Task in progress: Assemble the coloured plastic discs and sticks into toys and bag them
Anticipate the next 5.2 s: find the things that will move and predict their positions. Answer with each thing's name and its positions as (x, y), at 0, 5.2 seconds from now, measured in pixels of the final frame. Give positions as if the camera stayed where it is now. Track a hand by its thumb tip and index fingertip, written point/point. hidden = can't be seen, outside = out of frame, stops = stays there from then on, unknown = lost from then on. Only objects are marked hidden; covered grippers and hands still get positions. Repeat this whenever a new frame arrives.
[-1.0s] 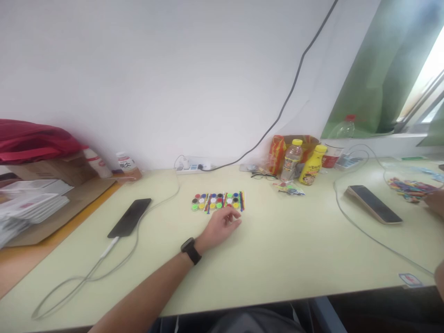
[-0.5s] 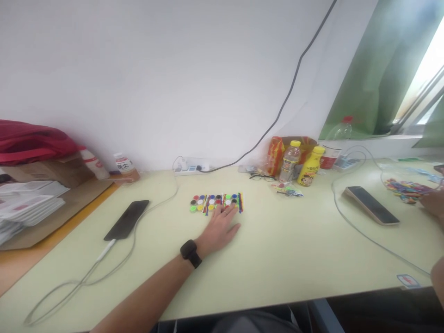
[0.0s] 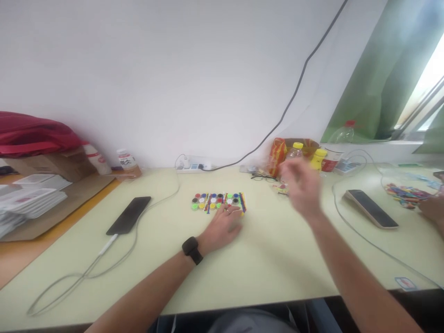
right hand: (271, 180)/(270, 176) (249, 204)/(243, 203)

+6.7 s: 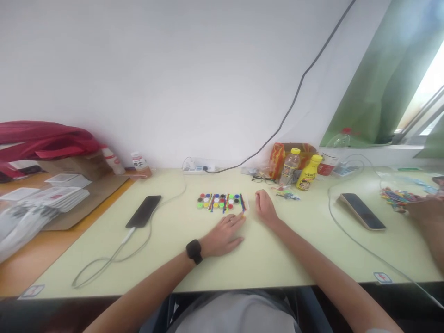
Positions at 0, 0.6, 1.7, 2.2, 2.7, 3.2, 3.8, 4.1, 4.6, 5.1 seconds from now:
yellow plastic stick: (246, 204) (238, 218) (234, 227) stops
left hand: (242, 241)/(249, 222) (237, 229)/(237, 222) (237, 232)/(238, 229) (238, 232)/(239, 229) (237, 228)/(238, 229) (235, 224)/(235, 222) (220, 207)/(223, 211) (218, 204)/(220, 208) (222, 207)/(225, 208) (222, 210)/(231, 205)
right hand: (258, 197)/(256, 198) (245, 217)/(241, 216) (239, 226)/(241, 221) (240, 225)/(240, 223) (239, 225)/(240, 224) (240, 221)/(242, 221) (252, 213)/(259, 227) (252, 213)/(256, 221) (254, 201)/(254, 202) (250, 205)/(244, 203)

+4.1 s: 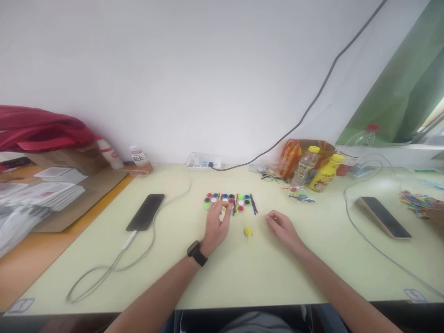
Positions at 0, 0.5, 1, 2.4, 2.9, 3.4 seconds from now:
yellow plastic disc: (248, 231) (248, 231) (248, 231) (248, 231) (263, 223) (277, 221)
yellow plastic stick: (248, 235) (248, 235) (248, 235) (248, 235) (262, 223) (278, 223)
red plastic disc: (241, 208) (241, 208) (241, 208) (242, 210) (244, 217) (243, 221)
left hand: (230, 207)/(232, 211) (233, 209)/(237, 210) (233, 212)/(242, 207) (234, 214)/(244, 211) (242, 220)/(246, 218) (246, 226)/(245, 223)
right hand: (267, 216)/(270, 225) (267, 202)/(266, 203) (261, 207)/(255, 203) (255, 223)/(253, 219) (266, 227)/(263, 226) (273, 211)/(273, 208)

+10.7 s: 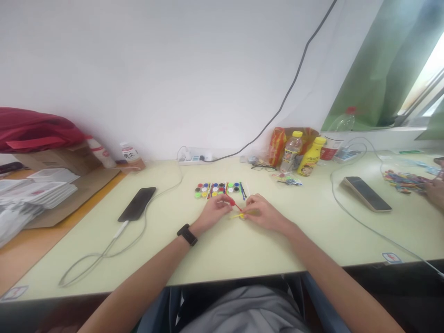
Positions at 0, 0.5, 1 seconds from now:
left hand: (234, 208)/(233, 204) (234, 212)/(244, 209) (234, 208)/(239, 202)

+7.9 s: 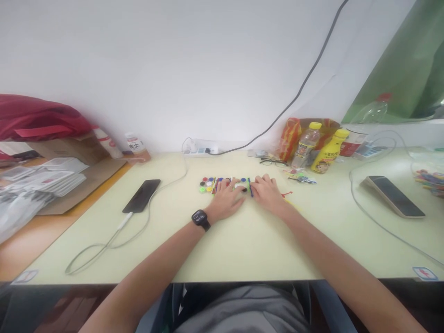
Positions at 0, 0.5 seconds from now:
left hand: (245, 199)/(248, 189) (246, 201)/(249, 200)

